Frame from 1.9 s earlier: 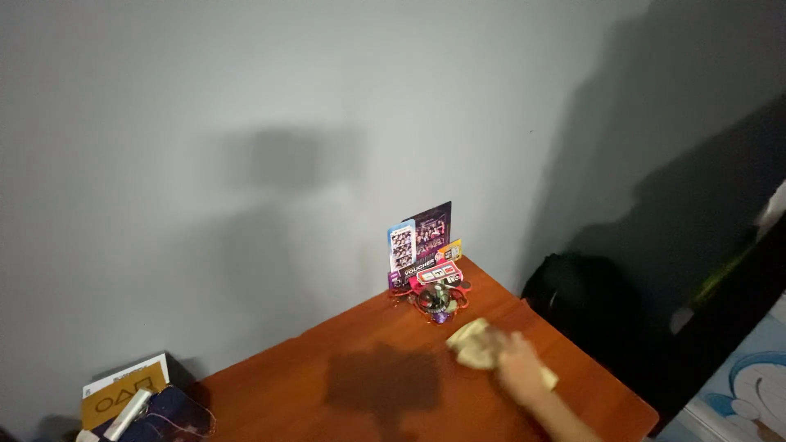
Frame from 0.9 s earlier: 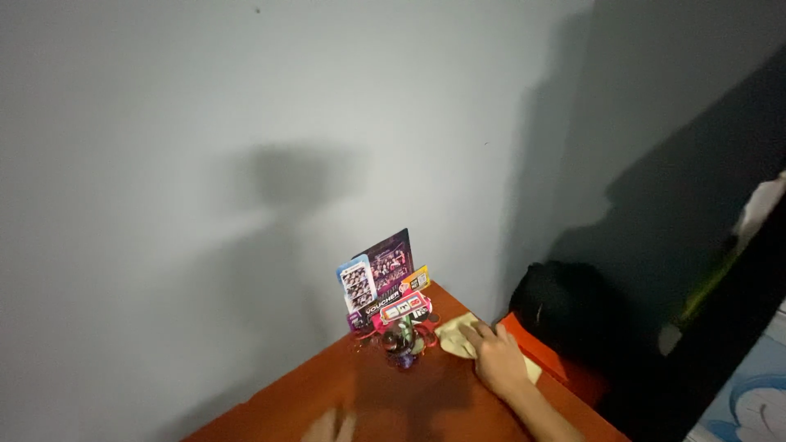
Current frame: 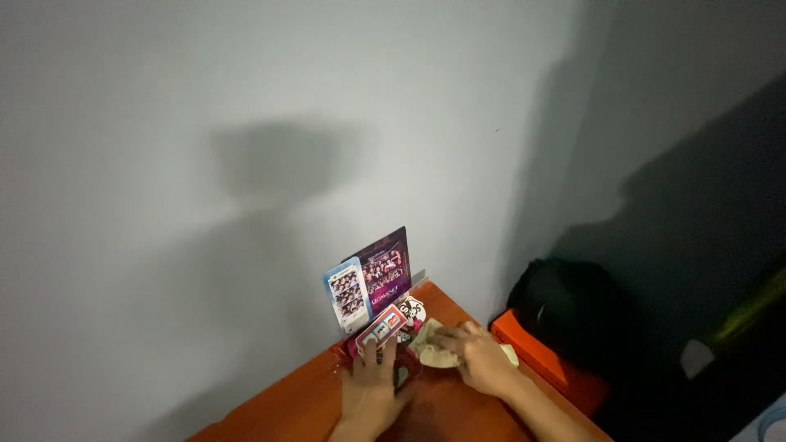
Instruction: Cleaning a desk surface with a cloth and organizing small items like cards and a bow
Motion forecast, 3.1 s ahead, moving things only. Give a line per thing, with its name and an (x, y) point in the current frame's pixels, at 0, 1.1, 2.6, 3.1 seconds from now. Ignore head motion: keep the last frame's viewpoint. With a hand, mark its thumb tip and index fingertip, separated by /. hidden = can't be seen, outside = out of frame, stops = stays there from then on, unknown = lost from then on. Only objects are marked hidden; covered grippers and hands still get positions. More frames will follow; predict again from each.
purple and blue photo cards: (368, 280) (399, 327) (415, 316) (420, 311)
red-bordered photo strip keychain: (381, 330) hidden (363, 388) (363, 388)
pink bow: (359, 347) (344, 361) (374, 400) (374, 400)
bunch of keychains and trinkets: (400, 370) hidden (365, 422) (365, 422)
left hand: (415, 388)/(391, 336) (418, 405)/(405, 366) (379, 333)/(371, 349) (382, 327)/(394, 316)
right hand: (461, 359)/(429, 340) (463, 345)/(441, 334) (455, 347)/(440, 328) (459, 348)/(438, 327)

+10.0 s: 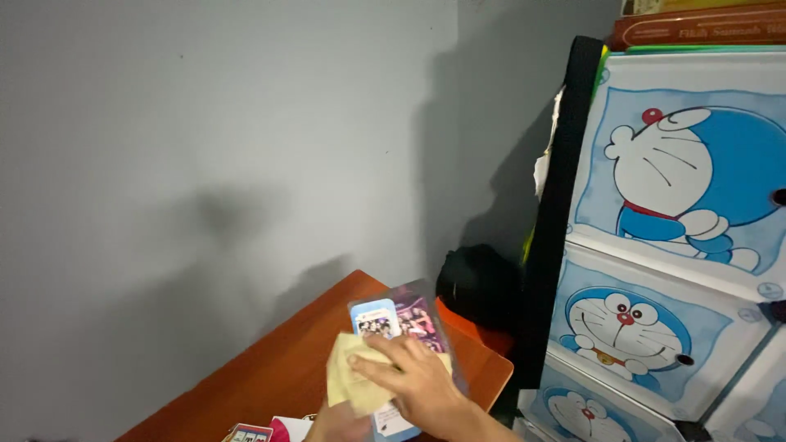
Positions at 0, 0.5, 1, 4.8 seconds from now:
yellow cloth: (359, 372) (420, 261) hidden (506, 324)
purple and blue photo cards: (399, 331) (391, 366) (324, 353) (246, 367)
left hand: (381, 360)/(387, 344) (367, 356)/(391, 352) (302, 355)/(313, 347) (231, 372)/(227, 371)
right hand: (399, 372)/(353, 359) (446, 290)/(436, 264) (426, 440)/(416, 419) (511, 347)/(506, 323)

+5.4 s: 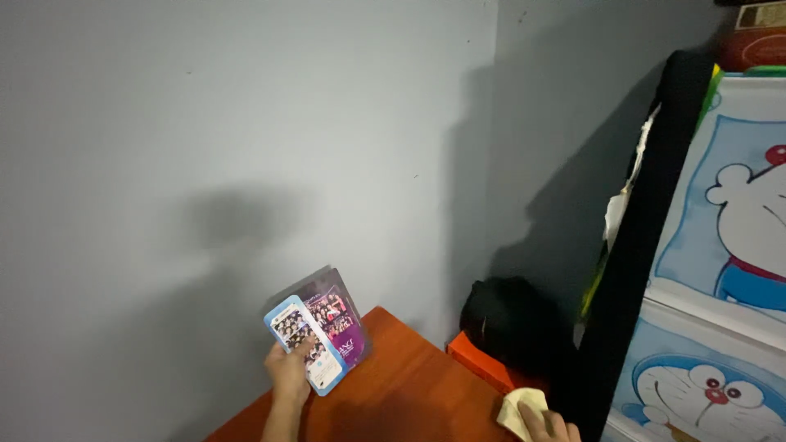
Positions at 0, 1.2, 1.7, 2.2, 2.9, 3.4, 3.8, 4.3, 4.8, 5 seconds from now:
yellow cloth: (522, 410) hidden hidden (529, 414) (539, 412) (536, 411) (537, 413) (533, 413) outside outside
purple and blue photo cards: (319, 329) (331, 312) (332, 311) (332, 308) stops
long voucher card: hidden hidden hidden hidden outside outside outside outside (351, 427) (349, 419)
left hand: (314, 340)/(303, 335) (322, 336)/(319, 333) (324, 337)/(321, 338) (321, 340)/(315, 337) outside outside outside outside/(350, 437) (338, 438)/(348, 422) (350, 439)/(355, 420)

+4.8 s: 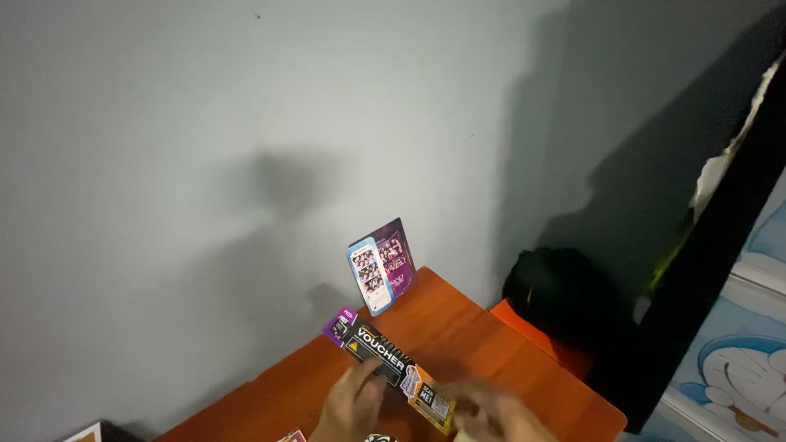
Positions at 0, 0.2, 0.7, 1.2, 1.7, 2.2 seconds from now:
long voucher card: (391, 367) (390, 361) (392, 303) (389, 296) stops
red-bordered photo strip keychain: (293, 437) hidden hidden hidden outside outside
left hand: (378, 377)/(387, 364) (389, 379)/(394, 363) (364, 372)/(357, 362) (332, 377)/(326, 372) outside/(287, 429) (293, 438)/(281, 416)
right hand: (463, 414)/(440, 392) (414, 361)/(404, 344) (406, 290)/(406, 293) (402, 285)/(397, 281) (378, 315)/(373, 305) (313, 408)/(320, 400)

